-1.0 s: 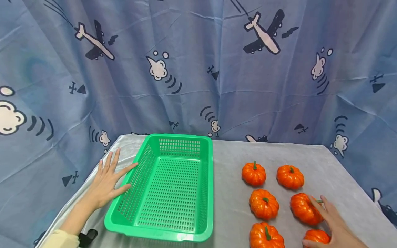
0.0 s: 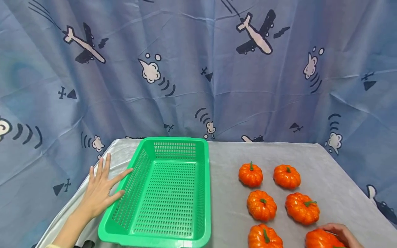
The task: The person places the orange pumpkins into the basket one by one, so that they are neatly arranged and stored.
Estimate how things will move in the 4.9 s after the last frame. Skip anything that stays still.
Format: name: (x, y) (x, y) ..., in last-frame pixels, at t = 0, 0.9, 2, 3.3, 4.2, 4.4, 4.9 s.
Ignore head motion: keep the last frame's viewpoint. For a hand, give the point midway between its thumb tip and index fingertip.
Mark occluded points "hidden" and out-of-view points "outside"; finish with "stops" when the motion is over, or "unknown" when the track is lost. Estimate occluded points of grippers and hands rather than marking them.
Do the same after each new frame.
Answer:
small orange pumpkin: (324, 240) hidden (236, 142) (154, 131) (152, 152) (153, 157) (159, 161)

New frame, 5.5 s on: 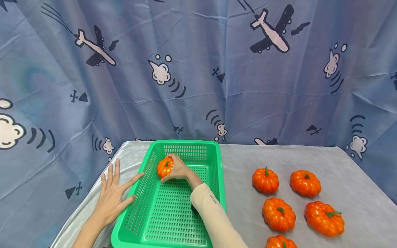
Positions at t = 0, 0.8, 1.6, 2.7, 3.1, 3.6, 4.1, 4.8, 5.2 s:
right hand: (170, 168) (171, 166) (181, 149) (285, 180) (328, 196) (345, 213) (340, 213) (327, 212) (322, 212)

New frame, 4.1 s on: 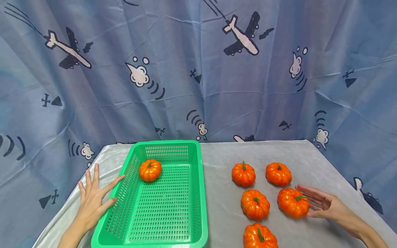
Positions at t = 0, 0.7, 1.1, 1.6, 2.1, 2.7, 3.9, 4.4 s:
small orange pumpkin: (293, 203) (293, 202) (289, 201) (297, 200) (293, 192) (272, 179) (231, 168) (218, 166)
right hand: (307, 197) (296, 198) (292, 198) (298, 196) (294, 188) (272, 175) (232, 166) (218, 164)

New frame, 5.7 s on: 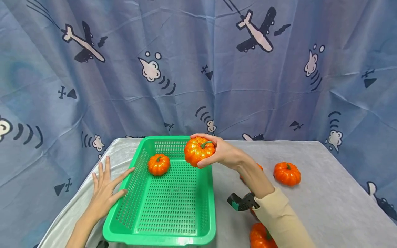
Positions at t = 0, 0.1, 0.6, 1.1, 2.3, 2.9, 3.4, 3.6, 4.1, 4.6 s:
small orange pumpkin: (200, 152) (197, 151) (190, 146) (183, 138) (158, 141) (158, 146) (157, 155) (156, 159) (153, 170) (152, 174)
right hand: (201, 151) (198, 150) (191, 146) (184, 137) (161, 140) (160, 145) (160, 155) (159, 160) (158, 172) (156, 176)

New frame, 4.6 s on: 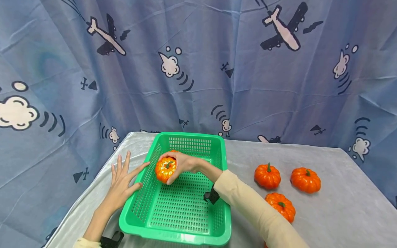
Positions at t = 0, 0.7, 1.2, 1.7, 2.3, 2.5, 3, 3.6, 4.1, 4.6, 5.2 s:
small orange pumpkin: (166, 169) (163, 181) (164, 183) (163, 184) (167, 185) stops
right hand: (171, 172) (168, 184) (169, 186) (168, 187) (165, 181) (166, 171) (195, 153) (232, 163) (249, 180) (283, 197) (312, 223)

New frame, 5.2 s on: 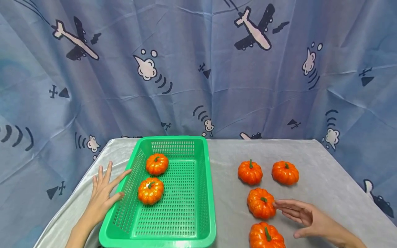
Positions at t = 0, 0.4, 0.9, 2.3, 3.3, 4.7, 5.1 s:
small orange pumpkin: (262, 203) (261, 203) (259, 200) (250, 195) (244, 159) (184, 164) (165, 189)
right hand: (290, 213) (291, 216) (287, 210) (253, 194) (243, 157) (188, 160) (169, 185)

